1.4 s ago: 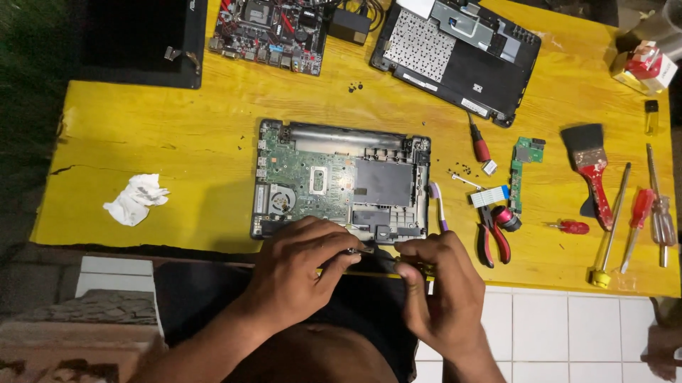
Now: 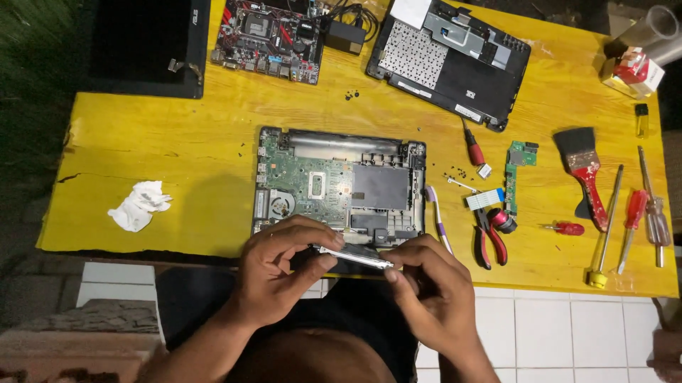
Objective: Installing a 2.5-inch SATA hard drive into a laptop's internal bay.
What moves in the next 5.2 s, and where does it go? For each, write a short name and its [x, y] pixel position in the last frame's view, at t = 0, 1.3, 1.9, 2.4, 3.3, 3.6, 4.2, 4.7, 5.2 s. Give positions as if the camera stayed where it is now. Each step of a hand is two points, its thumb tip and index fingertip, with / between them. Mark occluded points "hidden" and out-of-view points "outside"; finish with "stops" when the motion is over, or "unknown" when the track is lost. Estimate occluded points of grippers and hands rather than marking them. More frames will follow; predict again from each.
2.5-inch hard drive in metal bracket: [352, 256] [335, 240] [338, 231] [338, 232] [339, 233] [340, 232] [340, 234] [340, 234] [346, 232]
small screwdriver with translucent yellow handle: hidden hidden hidden hidden hidden hidden [423, 267] [429, 244] hidden
left hand: [333, 257]/[339, 247] [332, 251]/[328, 237] [333, 241]/[329, 228] [332, 241]/[329, 230] [338, 241]/[335, 232] [339, 239]/[336, 230] [339, 240]/[337, 231] [340, 242]/[337, 231] [347, 242]/[344, 236]
right hand: [389, 268]/[384, 263] [475, 225]/[474, 219] [484, 179]/[485, 176] [465, 167]/[466, 167] [479, 196]/[477, 193] [425, 223]/[425, 213] [417, 235]/[417, 229] [398, 243]/[404, 235] [376, 244]/[380, 245]

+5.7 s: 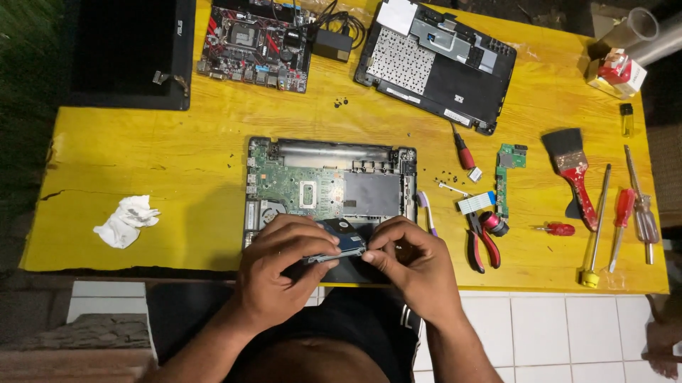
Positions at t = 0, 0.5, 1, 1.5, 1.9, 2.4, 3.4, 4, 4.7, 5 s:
2.5-inch hard drive in metal bracket: [337, 242] [337, 239] [337, 247] [330, 243] [331, 244] [331, 244] [330, 242] [327, 239] [324, 233] [321, 235]
small screwdriver with translucent yellow handle: hidden hidden [404, 251] [431, 258] [429, 253] [417, 252] [397, 255] [382, 249] [380, 244] [374, 245]
left hand: [338, 256]/[338, 252] [337, 264]/[342, 264] [339, 254]/[335, 252] [327, 250]/[325, 241] [327, 247]/[328, 243] [330, 249]/[331, 243] [328, 255]/[335, 254] [321, 249]/[333, 249] [321, 242]/[332, 242] [308, 247]/[325, 247]
right hand: [362, 253]/[371, 253] [365, 256]/[374, 256] [366, 254]/[377, 249] [432, 268]/[433, 251] [437, 259]/[449, 252] [419, 257]/[428, 253] [395, 265]/[403, 249] [396, 262]/[394, 255] [390, 254]/[386, 243] [389, 255]/[382, 252]

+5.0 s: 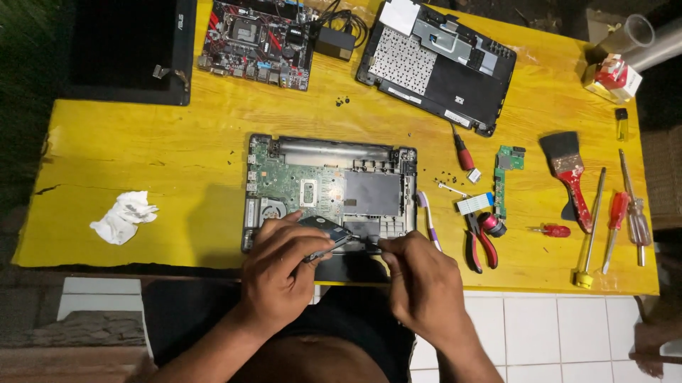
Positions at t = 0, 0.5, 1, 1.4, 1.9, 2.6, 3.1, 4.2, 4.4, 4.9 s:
2.5-inch hard drive in metal bracket: [324, 234] [324, 235] [303, 226] [317, 230] [322, 244] [337, 255] [322, 240] [329, 224] [326, 219] [324, 221]
small screwdriver with translucent yellow handle: [376, 245] [377, 246] [426, 204] [451, 182] [440, 186] [406, 280] [411, 267] hidden hidden hidden
left hand: [310, 245]/[328, 246] [320, 248]/[333, 250] [300, 229]/[292, 210] [306, 224]/[300, 204] [303, 237]/[315, 212] [328, 234]/[342, 223] [314, 227]/[323, 210] [316, 236]/[313, 205] [308, 233]/[307, 196] [302, 237]/[304, 200]
right hand: [391, 255]/[384, 252] [392, 253]/[380, 249] [479, 213]/[479, 197] [453, 187]/[453, 181] [459, 183]/[461, 177] [378, 253]/[375, 250] [382, 246]/[384, 245] [457, 194]/[453, 190] [461, 197]/[457, 190] [469, 197]/[468, 191]

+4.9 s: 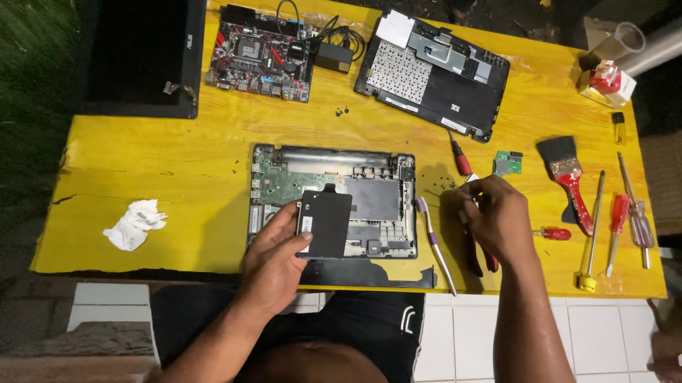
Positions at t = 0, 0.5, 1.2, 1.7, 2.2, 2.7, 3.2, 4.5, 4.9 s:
2.5-inch hard drive in metal bracket: [324, 223] [338, 220] [335, 231] [333, 242] [330, 243] [326, 245] [325, 244] [316, 258] [313, 259]
small screwdriver with translucent yellow handle: hidden [421, 222] [404, 225] [393, 240] [393, 246] [391, 247] [389, 240] [386, 278] [384, 288]
left hand: [302, 239]/[304, 203] [321, 239]/[320, 196] [313, 246]/[319, 203] [321, 251]/[322, 218] [328, 249]/[337, 218] [328, 243]/[332, 229] [329, 236]/[336, 222] [327, 259]/[344, 240] [323, 263]/[340, 245]
right hand: [465, 199]/[464, 193] [385, 226]/[385, 223] [364, 240]/[366, 241] [363, 240]/[366, 244] [360, 240]/[362, 246] [357, 243]/[358, 244] [354, 240]/[357, 243] [344, 268]/[352, 274] [340, 276]/[348, 274]

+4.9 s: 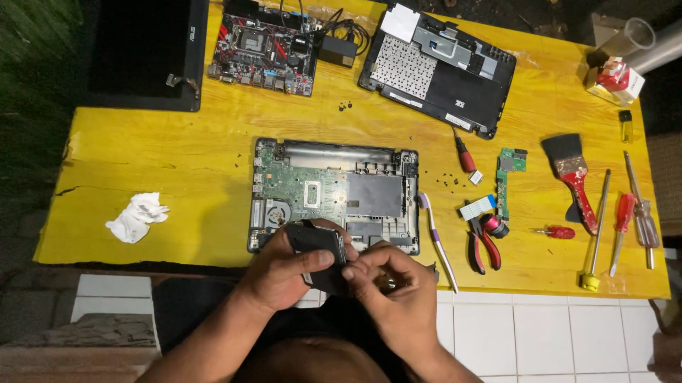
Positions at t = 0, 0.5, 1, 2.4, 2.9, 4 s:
2.5-inch hard drive in metal bracket: [319, 254] [318, 254] [320, 254] [325, 265] [328, 265] [334, 258]
small screwdriver with translucent yellow handle: [389, 284] [389, 281] [391, 274] [417, 255] [417, 256] [419, 239]
left hand: [328, 258]/[345, 240] [329, 256]/[345, 241] [335, 257]/[347, 237] [340, 273]/[354, 251] [341, 270]/[352, 250] [347, 262]/[357, 235]
right hand: [345, 272]/[353, 270] [346, 268]/[355, 268] [351, 261]/[356, 263] [365, 255]/[367, 252] [361, 250]/[361, 248] [363, 243]/[374, 241]

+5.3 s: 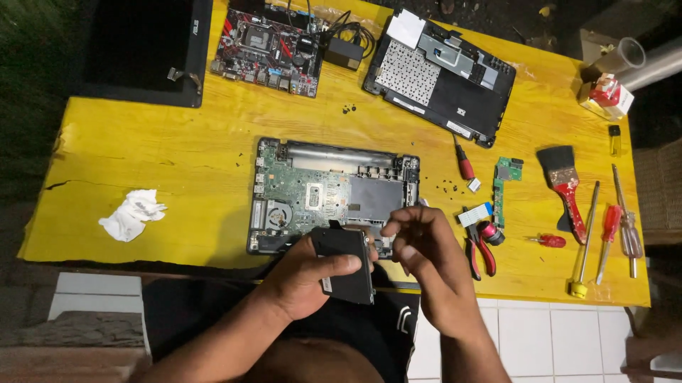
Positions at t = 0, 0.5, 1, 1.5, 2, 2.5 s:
right hand: [407, 248]/[394, 222] [416, 265]/[407, 257] [406, 265]/[402, 256] [407, 263]/[402, 252] [405, 268]/[403, 256] [429, 249]/[407, 243]

